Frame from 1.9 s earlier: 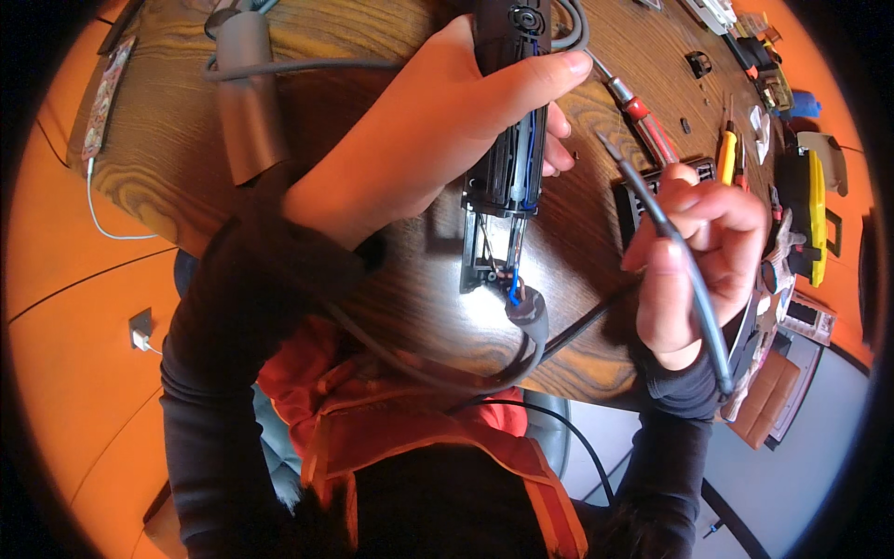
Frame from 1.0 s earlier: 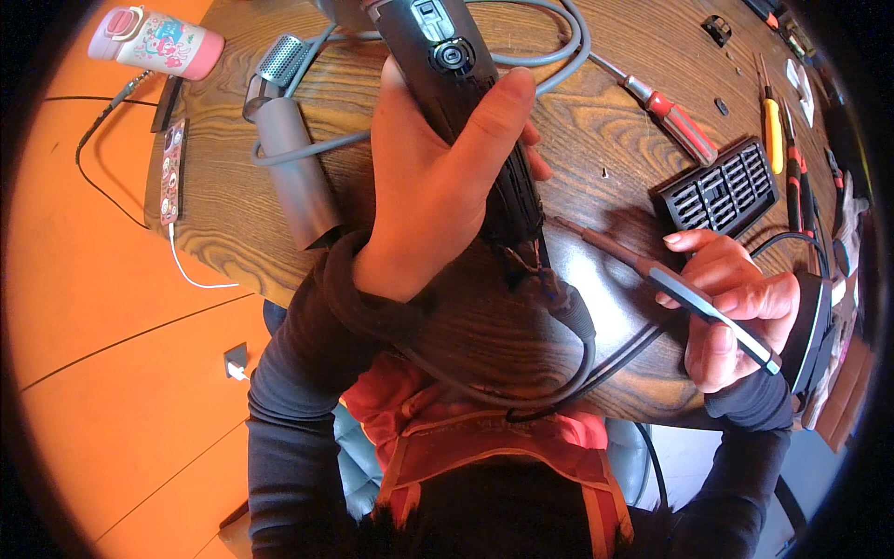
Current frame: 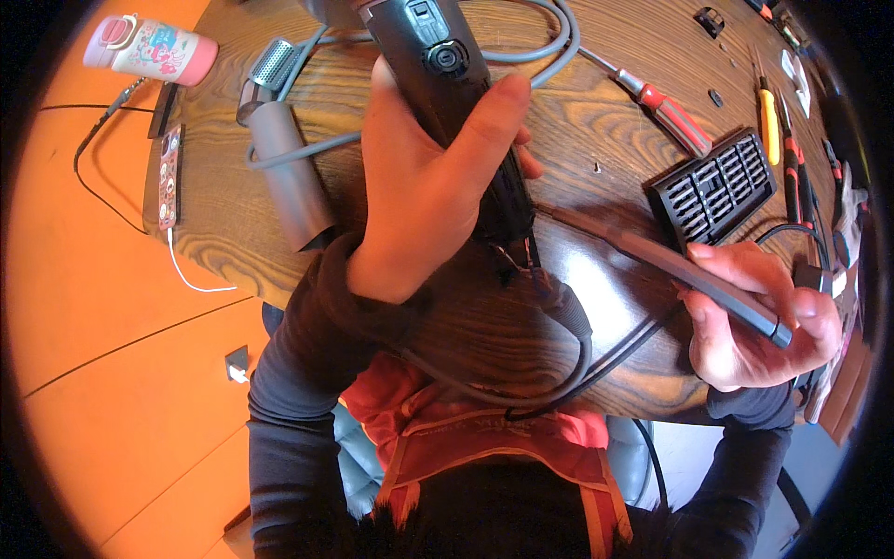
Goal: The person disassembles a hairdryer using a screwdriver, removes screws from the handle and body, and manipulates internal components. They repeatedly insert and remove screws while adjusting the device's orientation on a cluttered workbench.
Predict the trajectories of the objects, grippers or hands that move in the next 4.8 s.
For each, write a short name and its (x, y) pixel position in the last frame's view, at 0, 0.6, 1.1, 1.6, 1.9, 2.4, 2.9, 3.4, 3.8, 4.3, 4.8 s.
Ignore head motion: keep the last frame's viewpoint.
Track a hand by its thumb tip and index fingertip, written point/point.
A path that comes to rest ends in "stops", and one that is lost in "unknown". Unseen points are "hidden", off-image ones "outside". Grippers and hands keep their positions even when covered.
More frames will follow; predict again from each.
grey and pink hairdryer: (460, 91) (457, 92) (448, 91) (455, 94) (455, 94) (463, 94) (475, 81) (455, 74) (464, 74) stops
grey precision screwdriver: (670, 264) (663, 261) (671, 252) (663, 267) (663, 274) (658, 295) (701, 178) (622, 71) (660, 106) (673, 191) (657, 171)
left hand: (510, 69)/(516, 113) (508, 68)/(513, 115) (496, 66)/(497, 95) (510, 74)/(494, 79) (512, 76)/(492, 75) (518, 80)/(501, 82) (529, 79)/(491, 68) (497, 53)/(505, 64) (498, 58)/(512, 76) (520, 64)/(508, 73) (516, 67)/(513, 69)
right hand: (693, 318)/(775, 296) (683, 305)/(740, 323) (695, 311)/(740, 267) (704, 309)/(721, 295) (672, 340)/(719, 297) (659, 348)/(704, 330) (643, 236)/(631, 177) unknown

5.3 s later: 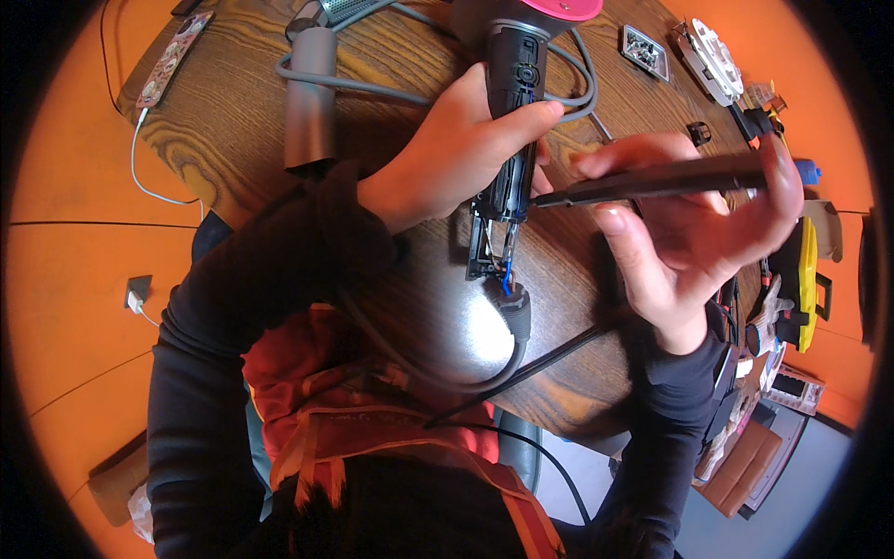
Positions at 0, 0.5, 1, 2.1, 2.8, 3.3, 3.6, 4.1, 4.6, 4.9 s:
grey precision screwdriver: (654, 182) (655, 179) (656, 183) (651, 205) (644, 209) (648, 206) (685, 179) (668, 183) (647, 230) (642, 217)
left hand: (556, 106)/(548, 100) (559, 109)/(547, 109) (559, 112)/(545, 110) (563, 116)/(546, 114) (558, 110)/(540, 112) (555, 102)/(538, 103) (556, 90)/(537, 95) (557, 94)/(540, 103) (567, 117)/(548, 121) (558, 109)/(546, 113)
right hand: (589, 203)/(774, 146) (589, 203)/(776, 152) (584, 205)/(765, 141) (583, 212)/(760, 166) (581, 214)/(757, 179) (576, 206)/(759, 178) (652, 175)/(816, 162) (622, 187)/(796, 161) (569, 253)/(631, 145) (586, 232)/(715, 148)

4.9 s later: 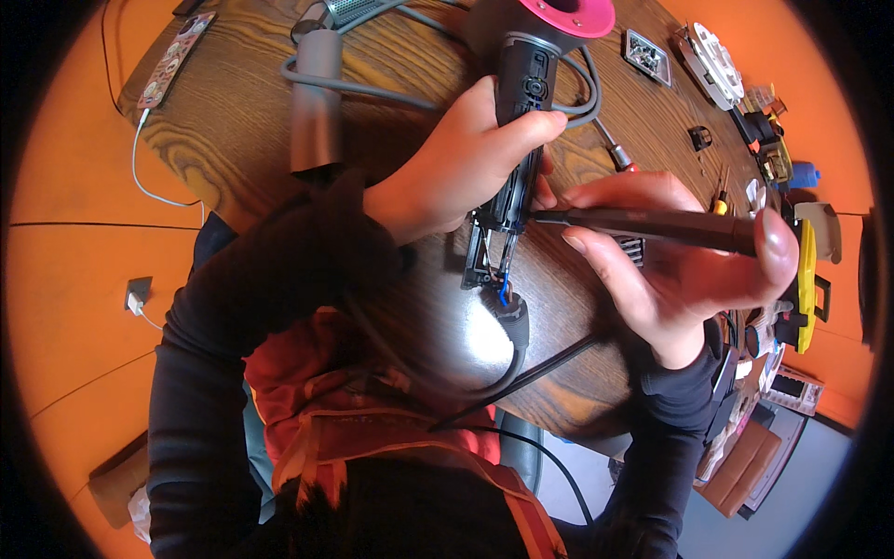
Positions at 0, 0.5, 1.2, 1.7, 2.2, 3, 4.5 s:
grey and pink hairdryer: (524, 105) (519, 100) (499, 89) (501, 69) (507, 75) (523, 97) (524, 94)
grey precision screwdriver: (648, 225) (652, 206) (621, 220) (699, 189) (675, 202) (662, 205) (766, 210)
left hand: (565, 116)/(551, 119) (564, 111)/(552, 119) (540, 92)/(529, 100) (538, 65)/(535, 99) (556, 87)/(538, 93) (537, 67)/(544, 109) (548, 72)/(550, 114)
right hand: (592, 238)/(721, 160) (607, 224)/(736, 171) (563, 225)/(633, 193) (683, 197)/(830, 190) (627, 207)/(806, 198) (595, 223)/(773, 163) (744, 208)/(841, 174)

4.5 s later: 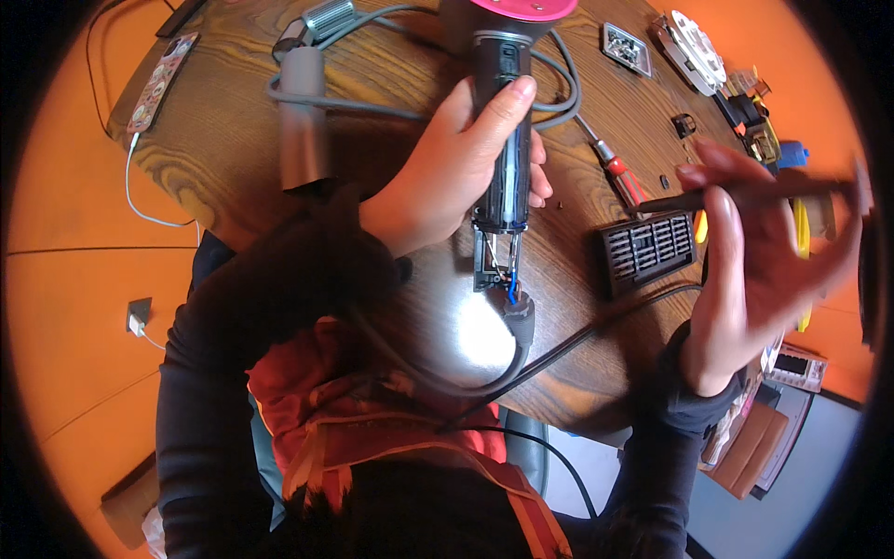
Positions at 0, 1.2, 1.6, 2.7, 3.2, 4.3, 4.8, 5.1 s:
grey and pink hairdryer: (501, 98) (513, 120) (527, 134) (513, 118) (525, 125) (525, 127) (514, 119) (512, 118)
grey precision screwdriver: (747, 194) (626, 181) (627, 186) (701, 177) (686, 174) (684, 157) (634, 136) (641, 134)
tiny dark screw: (559, 204) (572, 184) (564, 182) hidden (569, 177) (567, 183) (561, 158) hidden
left hand: (523, 75)/(528, 115) (549, 165)/(540, 132) (556, 191)/(555, 143) (551, 162)/(554, 132) (558, 179)/(562, 143) (558, 186)/(558, 146) (558, 162)/(550, 136) (555, 153)/(545, 133)
right hand: (725, 194)/(823, 152) (587, 194)/(602, 158) (575, 186)/(606, 148) (780, 178)/(786, 143) (777, 188)/(784, 154) (748, 169)/(780, 126) (665, 138)/(698, 109) (671, 134)/(704, 112)

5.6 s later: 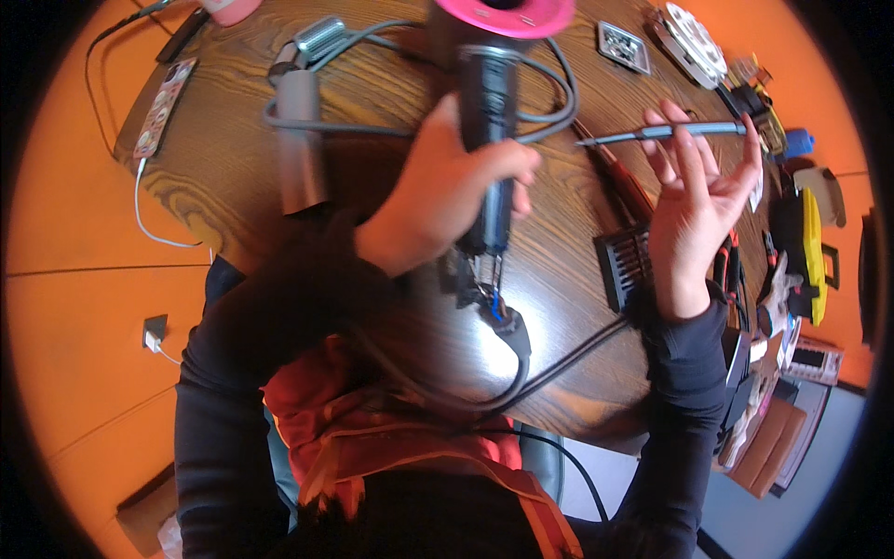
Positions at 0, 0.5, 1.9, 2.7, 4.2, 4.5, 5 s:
grey and pink hairdryer: (489, 112) (628, 167) (539, 121) (522, 127) (523, 138) stops
grey precision screwdriver: (662, 131) hidden (671, 177) (618, 196) (617, 216) (613, 216) (617, 207)
left hand: (531, 151)/(513, 140) (612, 264)/(597, 146) (582, 184)/(556, 121) (563, 178)/(549, 148) (557, 186)/(554, 159) stops
right hand: (687, 136)/(738, 116) (709, 130)/(686, 113) (630, 170)/(630, 169) (576, 186)/(566, 188) (567, 208)/(578, 204) (565, 207)/(579, 206) (578, 196)/(584, 192)

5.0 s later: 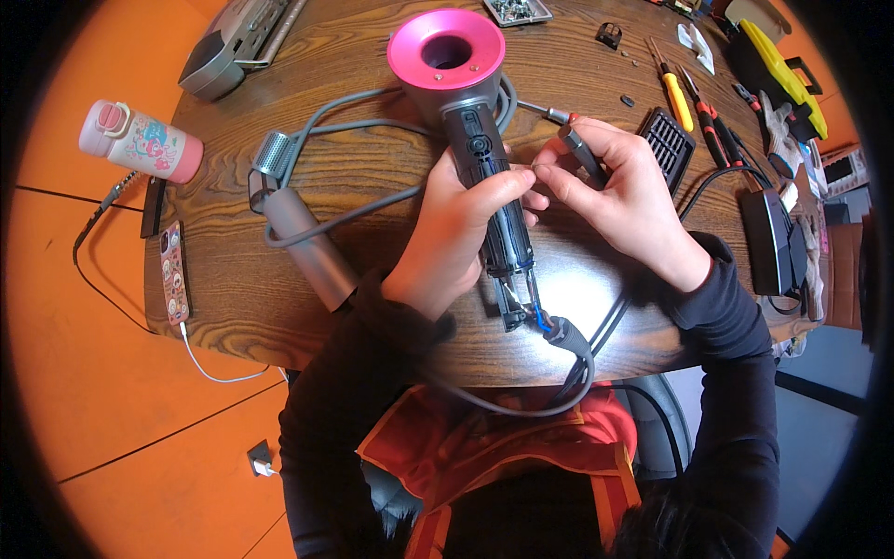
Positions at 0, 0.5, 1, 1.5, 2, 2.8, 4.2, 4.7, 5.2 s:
grey and pink hairdryer: (478, 150) (467, 147) (460, 146) (460, 146) (464, 147) (479, 152) (491, 146) (506, 156) (493, 154)
grey precision screwdriver: (587, 159) (631, 125) (642, 134) (618, 156) (617, 158) (622, 166) (635, 182) (616, 239) (597, 249)
tiny dark screw: hidden hidden (522, 159) (524, 158) (524, 164) (537, 175) hidden (561, 246) (549, 254)
left hand: (529, 170)/(511, 149) (520, 166)/(501, 142) (516, 161)/(492, 140) (514, 163)/(491, 142) (518, 165)/(494, 144) (531, 174)/(508, 151) (515, 141)/(521, 150) (533, 154)/(524, 137) (529, 156)/(499, 146)
right hand: (549, 170)/(554, 163) (597, 128)/(587, 137) (704, 147)/(674, 131) (670, 154)/(644, 145) (668, 152)/(637, 146) (629, 161)/(596, 152) (581, 184)/(601, 154) (572, 247)/(584, 234) (574, 275)/(567, 258)

